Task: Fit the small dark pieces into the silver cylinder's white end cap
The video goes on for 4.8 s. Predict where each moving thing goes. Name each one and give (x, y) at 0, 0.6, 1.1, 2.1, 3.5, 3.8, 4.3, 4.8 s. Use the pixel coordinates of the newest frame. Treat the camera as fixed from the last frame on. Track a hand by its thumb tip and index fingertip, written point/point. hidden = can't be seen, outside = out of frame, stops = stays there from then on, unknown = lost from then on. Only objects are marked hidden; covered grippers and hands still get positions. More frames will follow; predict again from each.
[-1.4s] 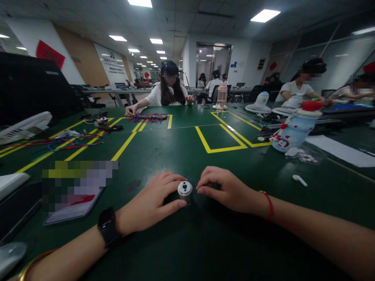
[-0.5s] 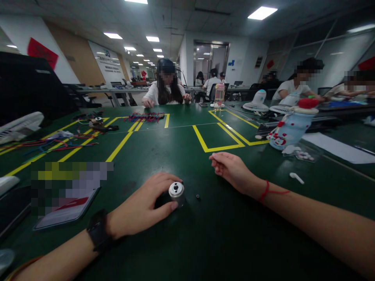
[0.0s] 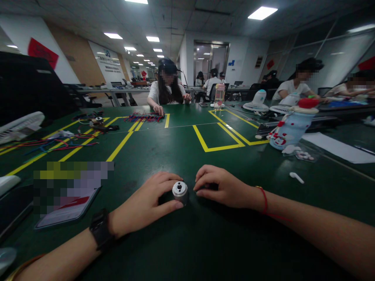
small dark metal gear: (195, 193) (182, 186) (178, 185) (186, 179) (198, 197) (198, 197) (181, 186) (181, 186)
left hand: (182, 204)/(188, 189) (183, 204)/(188, 191) (181, 201)/(189, 184) (184, 202)/(189, 190) (179, 201)/(185, 182) (181, 200)/(186, 182) (184, 204)/(189, 189) (184, 204)/(191, 186)
right hand: (200, 195)/(196, 192) (197, 176)/(192, 172) (202, 175)/(200, 176) (189, 179)/(187, 180) (202, 191)/(201, 183) (201, 210)/(196, 193) (184, 189)/(181, 187) (183, 190)/(179, 188)

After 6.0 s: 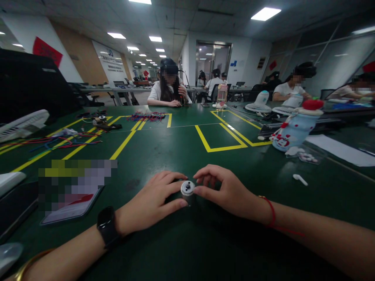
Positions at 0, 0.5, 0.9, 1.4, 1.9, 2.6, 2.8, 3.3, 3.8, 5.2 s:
small dark metal gear: (188, 186) (187, 185) (189, 180) (199, 194) (202, 194) (205, 193) (205, 193) (200, 197) (190, 186) (191, 184)
right hand: (195, 194)/(193, 181) (189, 186)/(188, 187) (192, 179)/(192, 182) (201, 196)/(201, 194) (204, 195)/(202, 193) (227, 146)/(224, 152) (215, 168)/(214, 169) (204, 198)/(200, 199) (196, 185)/(187, 187) (196, 194)/(186, 180)

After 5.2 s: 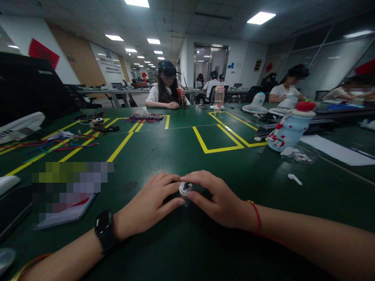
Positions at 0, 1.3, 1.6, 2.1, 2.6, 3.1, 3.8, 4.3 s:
silver cylinder motor with white end cap: (185, 192) (174, 194) (175, 195) (174, 195) (173, 195) (174, 196) (175, 198) (179, 197)
small dark metal gear: (186, 186) (196, 195) (197, 195) (197, 195) (197, 195) (193, 194) (171, 192) (177, 190)
left hand: (184, 201)/(190, 191) (174, 203)/(183, 187) (177, 207)/(183, 188) (179, 205)/(185, 186) (178, 206)/(185, 186) (178, 207)/(185, 188) (181, 211)/(185, 191) (186, 212)/(189, 191)
right hand: (189, 195)/(180, 181) (199, 199)/(197, 195) (199, 200)/(197, 195) (206, 177)/(203, 174) (210, 169)/(208, 168) (194, 199)/(192, 192) (176, 197)/(170, 195) (182, 194)/(176, 193)

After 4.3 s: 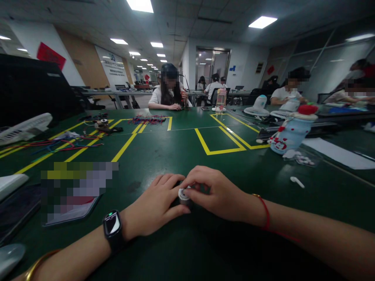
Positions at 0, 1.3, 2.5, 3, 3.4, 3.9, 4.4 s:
silver cylinder motor with white end cap: (184, 197) (178, 189) (174, 192) (175, 190) (186, 191) (185, 190) (175, 190)
small dark metal gear: (183, 190) (177, 183) (198, 194) (198, 194) (189, 183) (185, 184) (174, 184)
left hand: (191, 211)/(193, 191) (183, 197)/(184, 187) (179, 204)/(184, 186) (180, 197)/(179, 187) (187, 200)/(194, 186) (185, 197)/(190, 188) (176, 194)/(182, 184)
right hand: (188, 193)/(182, 192) (194, 182)/(188, 177) (207, 172)/(204, 172) (204, 184)/(201, 179) (193, 185)/(189, 181) (202, 173)/(196, 164) (218, 157)/(215, 157)

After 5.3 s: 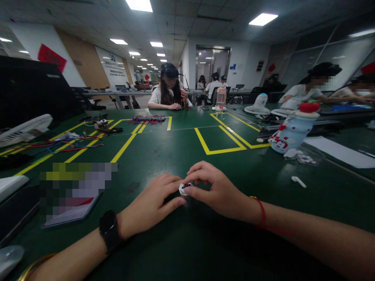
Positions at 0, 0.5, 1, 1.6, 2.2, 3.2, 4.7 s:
silver cylinder motor with white end cap: (185, 193) (187, 193) (177, 192) (173, 193) (178, 192) (171, 193) (178, 192)
small dark metal gear: (185, 187) (188, 178) (195, 196) (196, 196) (194, 193) (170, 186) (195, 197)
left hand: (186, 200)/(193, 188) (188, 201)/(192, 193) (177, 200)/(183, 190) (175, 199)/(180, 189) (180, 200)/(184, 192) (171, 198)/(177, 189) (178, 200)/(184, 191)
right hand: (187, 189)/(183, 185) (191, 180)/(189, 179) (198, 198)/(196, 197) (216, 160)/(214, 158) (197, 195)/(195, 193) (216, 157)/(215, 158) (198, 201)/(193, 197)

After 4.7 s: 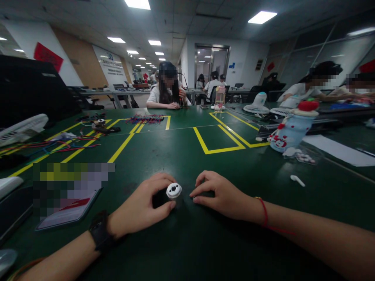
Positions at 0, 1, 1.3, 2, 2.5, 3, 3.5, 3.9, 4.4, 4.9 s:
silver cylinder motor with white end cap: (175, 194) (176, 194) (182, 193) stops
small dark metal gear: (192, 198) (195, 198) (189, 181) (183, 186) (183, 188) (181, 187) (181, 186) (183, 187) (196, 198) (197, 199)
left hand: (175, 202)/(181, 193) (179, 204)/(181, 193) (183, 204)/(185, 193) (185, 204)/(189, 194) (183, 203)/(186, 192) (182, 203)/(185, 193) (183, 204)/(188, 192) (184, 204)/(189, 192) (182, 204)/(188, 193) (179, 205)/(185, 193)
right hand: (196, 202)/(190, 199) (200, 200)/(196, 192) (190, 184)/(188, 180) (188, 189)/(184, 186) (220, 148)/(217, 153) (206, 166)/(205, 169) (183, 190)/(181, 189) (187, 189)/(184, 185) (201, 202)/(197, 199) (217, 155)/(215, 159)

